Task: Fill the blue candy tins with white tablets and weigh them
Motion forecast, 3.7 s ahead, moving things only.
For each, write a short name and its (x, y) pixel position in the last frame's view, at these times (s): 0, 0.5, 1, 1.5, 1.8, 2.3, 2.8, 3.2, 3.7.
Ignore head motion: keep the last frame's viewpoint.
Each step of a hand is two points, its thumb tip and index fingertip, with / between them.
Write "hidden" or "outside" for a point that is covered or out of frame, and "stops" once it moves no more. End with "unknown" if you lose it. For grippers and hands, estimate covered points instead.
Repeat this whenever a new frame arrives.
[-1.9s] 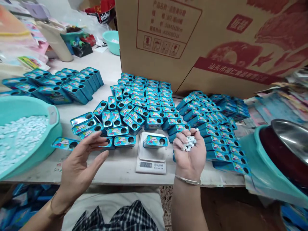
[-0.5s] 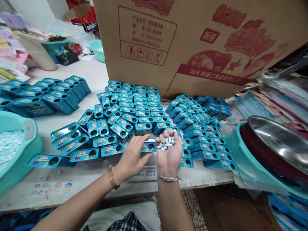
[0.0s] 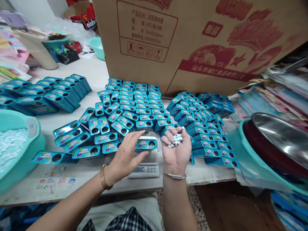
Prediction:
handful of white tablets: (176, 140) (176, 146) (182, 153) (188, 159) (207, 177) (188, 167) (177, 151) (176, 150) (171, 151)
left hand: (146, 150)/(147, 132) (138, 148)/(137, 132) (145, 152)/(145, 134) (148, 199)/(160, 191) (153, 198)/(165, 190) (149, 196)/(157, 195) (153, 148)/(160, 132) (105, 151)/(98, 135) (153, 151)/(156, 134)
right hand: (183, 127)/(181, 132) (178, 132)/(175, 136) (159, 138)/(156, 145) (185, 146)/(186, 152) (205, 161)/(207, 168) (186, 153)/(189, 158) (179, 138)/(182, 141) (180, 138)/(182, 140) (176, 138)/(178, 140)

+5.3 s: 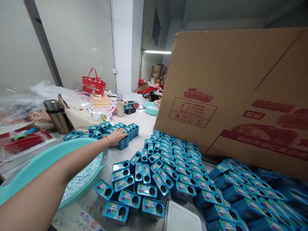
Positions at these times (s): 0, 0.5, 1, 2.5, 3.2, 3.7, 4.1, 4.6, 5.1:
blue candy tin: (126, 139) (126, 140) (213, 220) (193, 218) (199, 223) (195, 220) (197, 222) (196, 221) (192, 220)
blue candy tin: (121, 143) (123, 144) (191, 218) hidden outside stops
handful of white tablets: hidden hidden outside outside (223, 223) (229, 225) (224, 223) (236, 227) outside
left hand: (120, 141)/(128, 135) (128, 142)/(130, 137) outside/(199, 217) outside/(175, 225) outside/(207, 219) outside/(201, 205) outside/(205, 215) outside/(205, 210) outside/(156, 204)

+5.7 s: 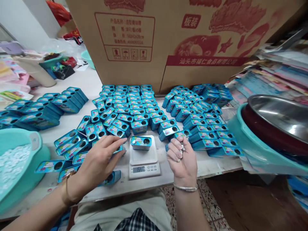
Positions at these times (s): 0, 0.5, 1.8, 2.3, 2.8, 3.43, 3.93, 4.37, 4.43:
blue candy tin: (141, 142) (141, 143) (146, 144) (62, 102) hidden hidden hidden hidden hidden
blue candy tin: (112, 178) (112, 178) (112, 178) (112, 178) (112, 178) (141, 146) (144, 144) stops
handful of white tablets: (182, 148) (179, 147) (175, 151) (174, 153) (173, 154) (177, 154) (182, 151) (173, 137) (172, 136)
left hand: (124, 152)/(128, 140) (132, 146)/(135, 140) (140, 151)/(143, 140) (59, 99)/(58, 96) (92, 161)/(92, 132) (137, 154)/(141, 144) unknown
right hand: (182, 137)/(182, 141) (178, 137)/(179, 140) (171, 142)/(175, 145) (171, 143)/(175, 145) (169, 143)/(172, 146) (176, 144)/(177, 148) (182, 139)/(183, 141) (175, 126)/(174, 130) (174, 124)/(173, 129)

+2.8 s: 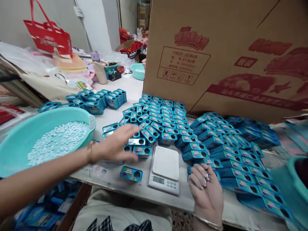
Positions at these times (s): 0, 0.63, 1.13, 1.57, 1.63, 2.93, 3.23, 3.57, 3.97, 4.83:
blue candy tin: (131, 174) (170, 157) (173, 156) (173, 156) (173, 156) (173, 156) (173, 156) (173, 156) (174, 155) (180, 158)
handful of white tablets: (207, 178) (210, 179) (216, 179) (210, 161) (209, 159) (224, 166) (227, 171) (219, 169) (208, 154) (215, 158)
left hand: (138, 153)/(141, 130) (170, 163)/(176, 155) unknown
right hand: (204, 165)/(208, 169) (210, 169)/(212, 173) (218, 166)/(220, 168) (214, 151)/(213, 154) (213, 149)/(212, 152) (227, 154)/(227, 159) (229, 163)/(230, 167) (222, 159)/(221, 163) (214, 146)/(206, 150) (220, 149)/(217, 153)

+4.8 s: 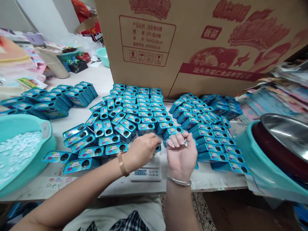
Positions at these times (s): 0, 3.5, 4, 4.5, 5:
blue candy tin: hidden (86, 95) (82, 89) (159, 142) (153, 146)
pair of blue candy tins: hidden (77, 101) (71, 94) (148, 166) (150, 164)
handful of white tablets: (185, 142) hidden hidden (202, 178) (204, 180)
left hand: (158, 142)/(160, 145) (81, 100)/(83, 90) (72, 93)/(72, 86) (138, 171)/(153, 151) (138, 165)/(158, 149)

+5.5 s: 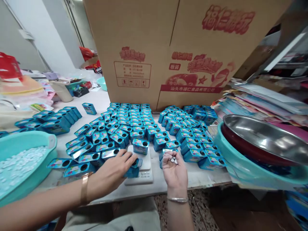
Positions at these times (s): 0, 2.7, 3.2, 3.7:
pair of blue candy tins: (134, 167) (111, 169) (112, 162) hidden
handful of white tablets: (174, 160) (5, 160) (16, 150) (61, 124)
left hand: (124, 175)/(137, 160) (111, 174)/(119, 159) (110, 169)/(118, 154) (107, 158)/(115, 147)
right hand: (175, 151)/(176, 154) (1, 155)/(0, 154) (18, 143)/(12, 147) (69, 115)/(55, 123)

